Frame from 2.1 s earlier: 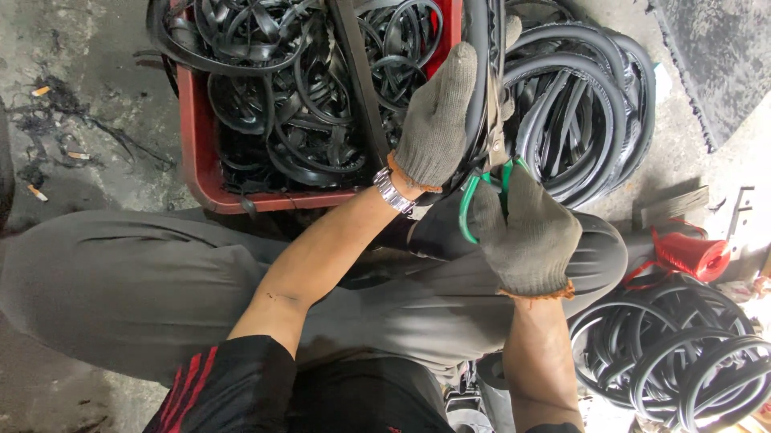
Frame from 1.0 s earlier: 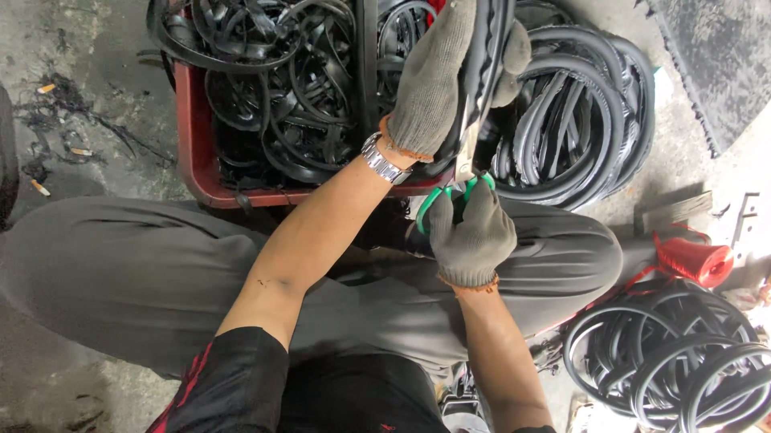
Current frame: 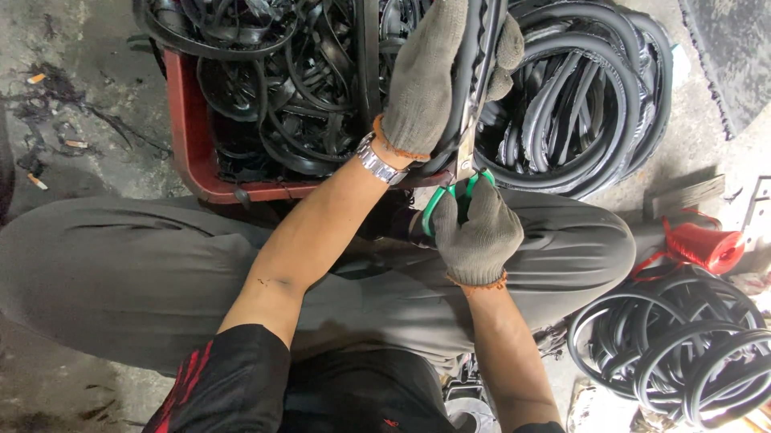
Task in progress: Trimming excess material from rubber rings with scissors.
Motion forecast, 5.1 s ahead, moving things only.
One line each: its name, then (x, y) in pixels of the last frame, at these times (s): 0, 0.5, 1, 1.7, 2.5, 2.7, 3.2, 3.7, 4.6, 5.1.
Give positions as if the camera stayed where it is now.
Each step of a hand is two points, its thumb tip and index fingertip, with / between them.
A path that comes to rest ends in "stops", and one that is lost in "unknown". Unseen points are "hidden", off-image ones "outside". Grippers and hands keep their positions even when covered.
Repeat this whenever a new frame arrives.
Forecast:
green-handled scissors: (465, 165) (459, 161) (466, 162) (474, 165) (473, 159) (473, 158) (475, 153) (479, 144) (499, 110) (502, 142)
black rubber ring with ragged edge: (472, 72) (468, 72) (471, 72) (472, 69) (476, 68) (480, 66) (479, 62) (478, 56) (477, 45) (502, 17)
left hand: (463, 47)/(479, 44) (454, 52)/(466, 27) (450, 18)/(502, 19) (448, 19)/(500, 32) (457, 24)/(508, 27) (460, 31)/(506, 47) (460, 38)/(507, 42) (456, 36)/(504, 19) (454, 42)/(503, 33) outside
right hand: (442, 192)/(473, 175) (435, 190)/(474, 171) (443, 190)/(480, 172) (455, 192)/(483, 175) (450, 188)/(481, 172) (452, 186)/(481, 171) (454, 182)/(483, 168) (457, 175)/(488, 165) (481, 146)/(505, 150) (478, 174)/(501, 168)

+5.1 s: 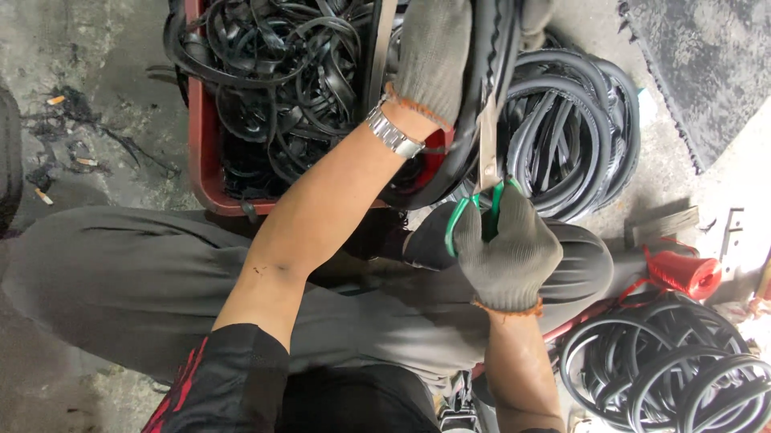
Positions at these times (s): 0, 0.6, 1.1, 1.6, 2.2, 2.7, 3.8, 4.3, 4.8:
green-handled scissors: (488, 173) (462, 191) (458, 194) (459, 193) (462, 190) (465, 204) (472, 192) (476, 201) (481, 189)
black rubber ring with ragged edge: (485, 70) (483, 92) (477, 104) (476, 108) (479, 110) (480, 113) (484, 115) (493, 114) (497, 112)
left hand: (485, 30)/(489, 24) (464, 41)/(498, 46) (460, 86)/(479, 70) (463, 110)/(462, 90) (462, 119)/(465, 102) (465, 71)/(495, 108) (465, 102)/(483, 94) (475, 96)/(511, 96) (480, 99)/(515, 82)
right hand: (467, 200)/(488, 196) (439, 211)/(467, 197) (434, 215)/(463, 207) (437, 216)/(464, 202) (442, 212)/(467, 204) (442, 227)/(470, 217) (453, 213)/(478, 205) (455, 223)/(481, 215) (458, 210)/(484, 208)

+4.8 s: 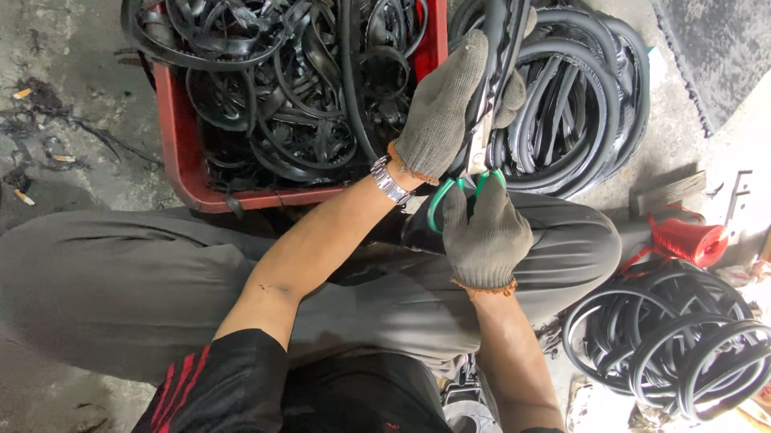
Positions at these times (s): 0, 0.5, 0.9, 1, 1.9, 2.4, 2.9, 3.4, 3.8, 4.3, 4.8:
green-handled scissors: (477, 161) (480, 151) (491, 138) (489, 142) (509, 167) (463, 159) (461, 155) (463, 153) (474, 155) (472, 158) (471, 149)
black rubber ring with ragged edge: (495, 72) (492, 64) (488, 58) (484, 56) (546, 31) (489, 54) (485, 62) (486, 64) (484, 63) (490, 66) (493, 65)
left hand: (474, 58)/(516, 35) (468, 56)/(515, 35) (466, 52)/(516, 39) (456, 51)/(505, 55) (518, 6)/outside (471, 17)/(503, 4) (470, 39)/(483, 13) (480, 60)/(480, 19) (471, 49)/(473, 12) (477, 28)/(516, 23) (467, 59)/(483, 48)
right hand: (452, 185)/(480, 183) (457, 177)/(483, 174) (470, 167)/(495, 164) (467, 171)/(491, 169) (474, 191)/(516, 178) (437, 184)/(470, 177) (434, 178)/(465, 172) (440, 174)/(469, 173) (451, 177)/(481, 167) (446, 181)/(480, 169) (446, 170)/(474, 171)

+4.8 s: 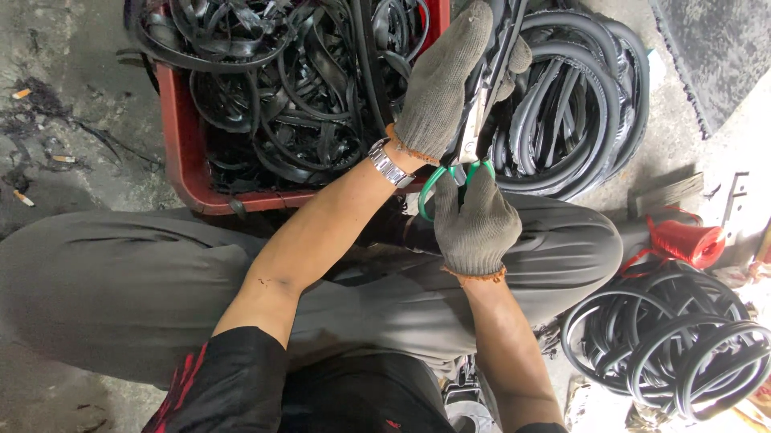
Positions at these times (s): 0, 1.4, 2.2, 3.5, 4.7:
green-handled scissors: (467, 149) (466, 168) (465, 185) (471, 168) (477, 162)
left hand: (463, 61)/(479, 51) (469, 1)/(524, 25) (473, 38)/(512, 32) (477, 62)/(492, 51) (467, 41)/(512, 55)
right hand: (442, 170)/(471, 171) (448, 191)/(474, 183) (442, 205)/(476, 191) (448, 192)/(477, 184) (449, 188)/(484, 184)

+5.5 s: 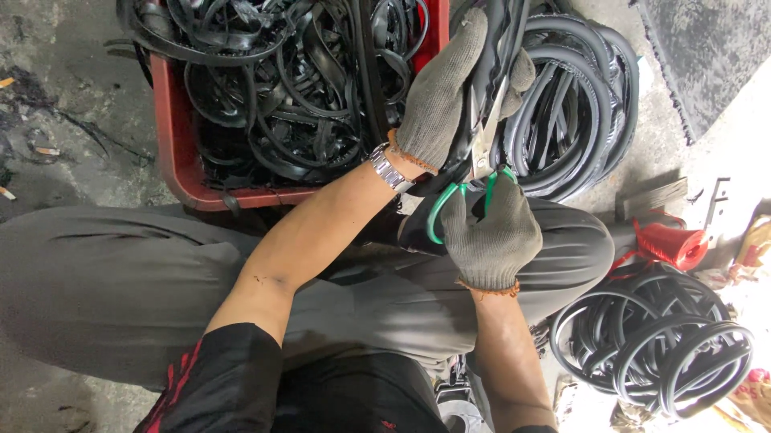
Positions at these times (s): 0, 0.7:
green-handled scissors: (481, 165) (480, 149)

